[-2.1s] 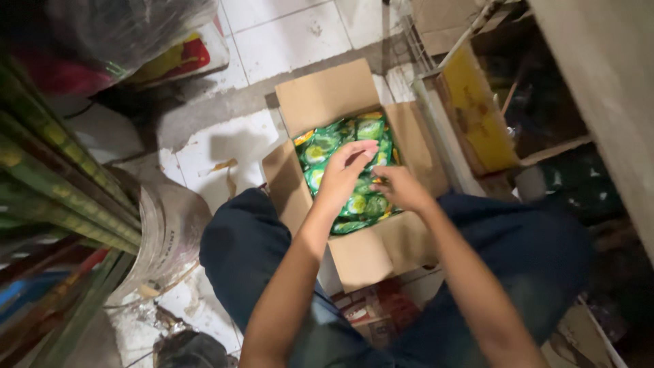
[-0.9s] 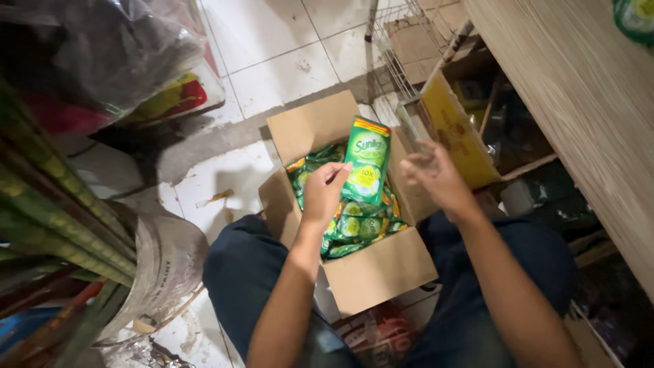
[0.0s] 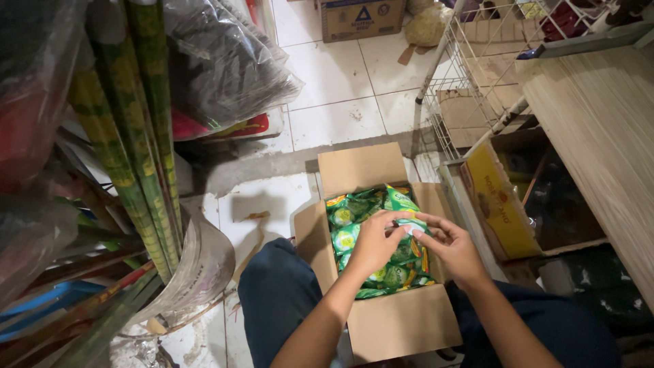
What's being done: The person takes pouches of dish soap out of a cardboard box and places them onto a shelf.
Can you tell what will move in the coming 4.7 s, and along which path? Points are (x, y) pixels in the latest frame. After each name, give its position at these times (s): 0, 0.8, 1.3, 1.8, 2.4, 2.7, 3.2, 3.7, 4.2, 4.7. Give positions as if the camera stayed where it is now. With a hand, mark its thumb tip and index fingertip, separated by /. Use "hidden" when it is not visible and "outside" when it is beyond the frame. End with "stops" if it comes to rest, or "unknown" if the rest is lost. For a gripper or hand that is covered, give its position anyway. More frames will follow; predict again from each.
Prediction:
green Sunlight dish soap pouch: (403, 212) (401, 217) (417, 220) (442, 208) (522, 179) outside outside outside stops
left hand: (409, 229)/(410, 214) (391, 227)/(395, 214) (405, 233)/(419, 216) (428, 235)/(424, 207) (521, 174)/(517, 168) outside outside outside outside (412, 220)/(419, 211)
right hand: (419, 237)/(417, 217) (421, 237)/(418, 220) (445, 223)/(427, 228) (468, 215)/(475, 205) (565, 225)/(562, 220) outside outside outside outside (513, 194)/(518, 187)

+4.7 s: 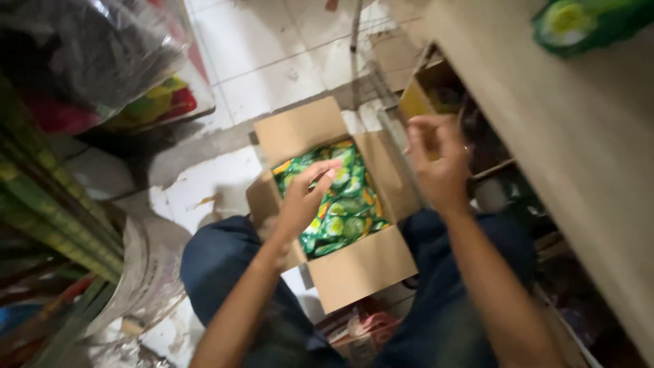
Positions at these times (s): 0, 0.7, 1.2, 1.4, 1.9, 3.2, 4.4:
green Sunlight dish soap pouch: hidden hidden (326, 188) (325, 188) (321, 190) (590, 5) (565, 18)
left hand: (331, 176)/(338, 165) (312, 174)/(311, 165) (323, 190)/(316, 165) (331, 196)/(325, 186) (321, 183)/(328, 182) outside (475, 62)/(471, 40)
right hand: (413, 131)/(416, 123) (320, 193)/(315, 173) (321, 188)/(322, 183) (317, 181)/(319, 181) (346, 198)/(343, 197) (594, 34)/(595, 32) (555, 49)/(616, 37)

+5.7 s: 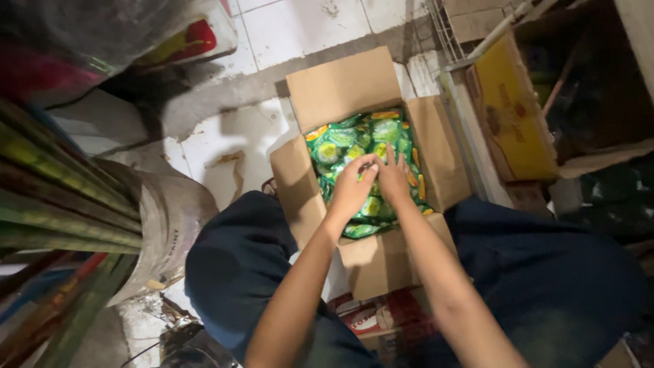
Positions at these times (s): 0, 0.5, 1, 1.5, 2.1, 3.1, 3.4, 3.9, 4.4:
green Sunlight dish soap pouch: (385, 139) (389, 154) (399, 147) (429, 178) (595, 144) outside outside hidden hidden
left hand: (375, 168)/(373, 157) (378, 167)/(374, 155) (376, 153)/(362, 150) (408, 176)/(415, 174) (517, 142)/(510, 127) outside outside (416, 172)/(425, 155) (391, 175)/(394, 166)
right hand: (377, 170)/(373, 155) (381, 165)/(403, 158) (411, 158)/(412, 147) (442, 196)/(441, 187) (602, 181)/(595, 173) outside outside (537, 176)/(551, 168) (388, 205)/(388, 192)

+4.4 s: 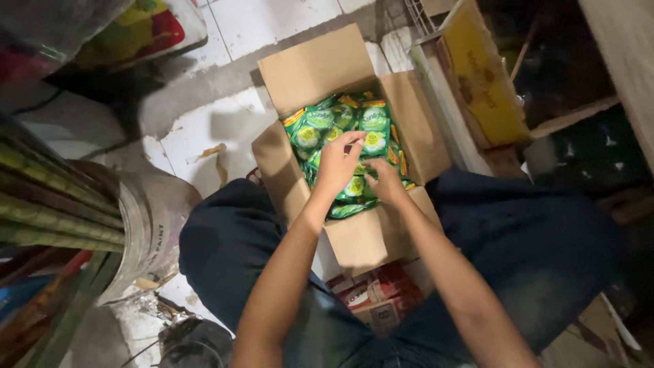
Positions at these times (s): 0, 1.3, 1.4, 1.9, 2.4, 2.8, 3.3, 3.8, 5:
green Sunlight dish soap pouch: (358, 184) (383, 127) (383, 131) (384, 139) (387, 126) (377, 134) (389, 141) (393, 100) (423, 120)
left hand: (362, 141)/(365, 133) (371, 134)/(377, 110) (375, 137)/(382, 113) (379, 138)/(384, 123) (370, 122)/(365, 103) (377, 119)/(372, 115) (378, 124)/(370, 114) (351, 113)/(358, 112) (411, 113)/(412, 115)
right hand: (366, 177)/(366, 164) (405, 129)/(392, 118) (409, 128)/(396, 121) (407, 131)/(403, 122) (421, 118)/(411, 116) (419, 114)/(409, 109) (393, 145)/(398, 129) (423, 111)/(431, 92) (445, 144)/(435, 137)

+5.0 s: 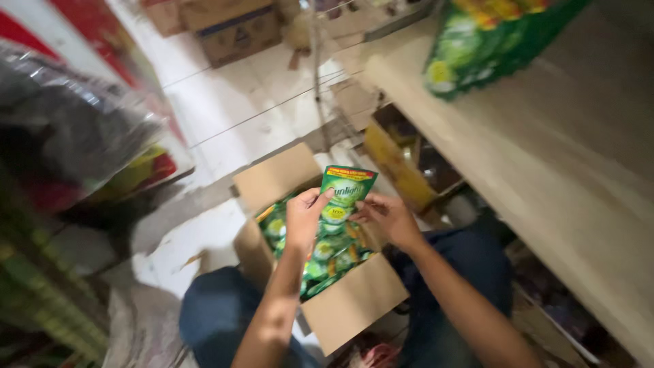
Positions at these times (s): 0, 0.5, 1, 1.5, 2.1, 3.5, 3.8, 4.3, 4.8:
green Sunlight dish soap pouch: (343, 194) (571, 63) (569, 59) (581, 52) (577, 48) stops
green Sunlight dish soap pouch: hidden hidden hidden hidden hidden (318, 250) (326, 228) (318, 201) (324, 199)
left hand: (332, 192)/(336, 193) (541, 73)/(537, 55) (535, 96)/(538, 64) (542, 102)/(544, 68) (494, 141)/(508, 115) (301, 226)/(300, 221) (319, 222)/(320, 221) (301, 207)/(310, 209) (310, 207)/(307, 207)
right hand: (363, 206)/(356, 204) (598, 90)/(582, 101) (605, 73)/(593, 83) (617, 69)/(602, 74) (630, 75)/outside (320, 239)/(321, 234) (331, 214)/(333, 215) (348, 188)/(339, 196) (342, 204)/(344, 204)

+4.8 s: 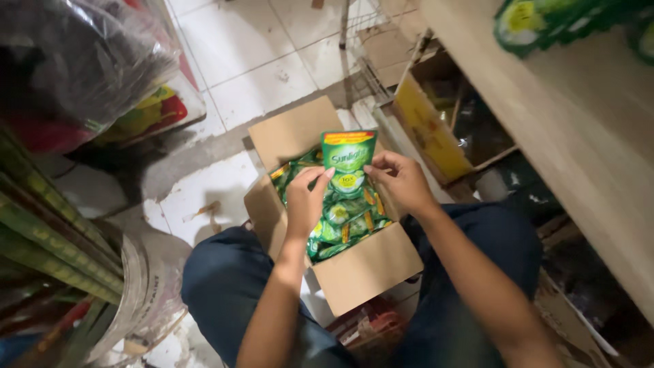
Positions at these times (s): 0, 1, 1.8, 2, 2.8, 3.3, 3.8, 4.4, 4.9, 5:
green Sunlight dish soap pouch: (347, 164) outside outside outside outside hidden hidden hidden hidden hidden
green Sunlight dish soap pouch: (351, 168) (351, 168) (351, 168) (351, 168) (351, 168) (351, 168) (351, 168) (342, 170) (364, 176) (364, 176)
left hand: (330, 172)/(326, 171) (636, 35)/(631, 23) (626, 57)/outside (628, 58)/outside (604, 110)/(648, 64) (331, 194)/(325, 174) (317, 188)/(307, 171) (316, 184)/(306, 166) (354, 177)/(354, 164) (355, 176)/(355, 165)
right hand: (366, 170)/(368, 170) outside outside outside outside (381, 162)/(378, 150) (323, 195)/(330, 177) (341, 171)/(341, 175) (386, 164)/(381, 169) (386, 166)/(379, 171)

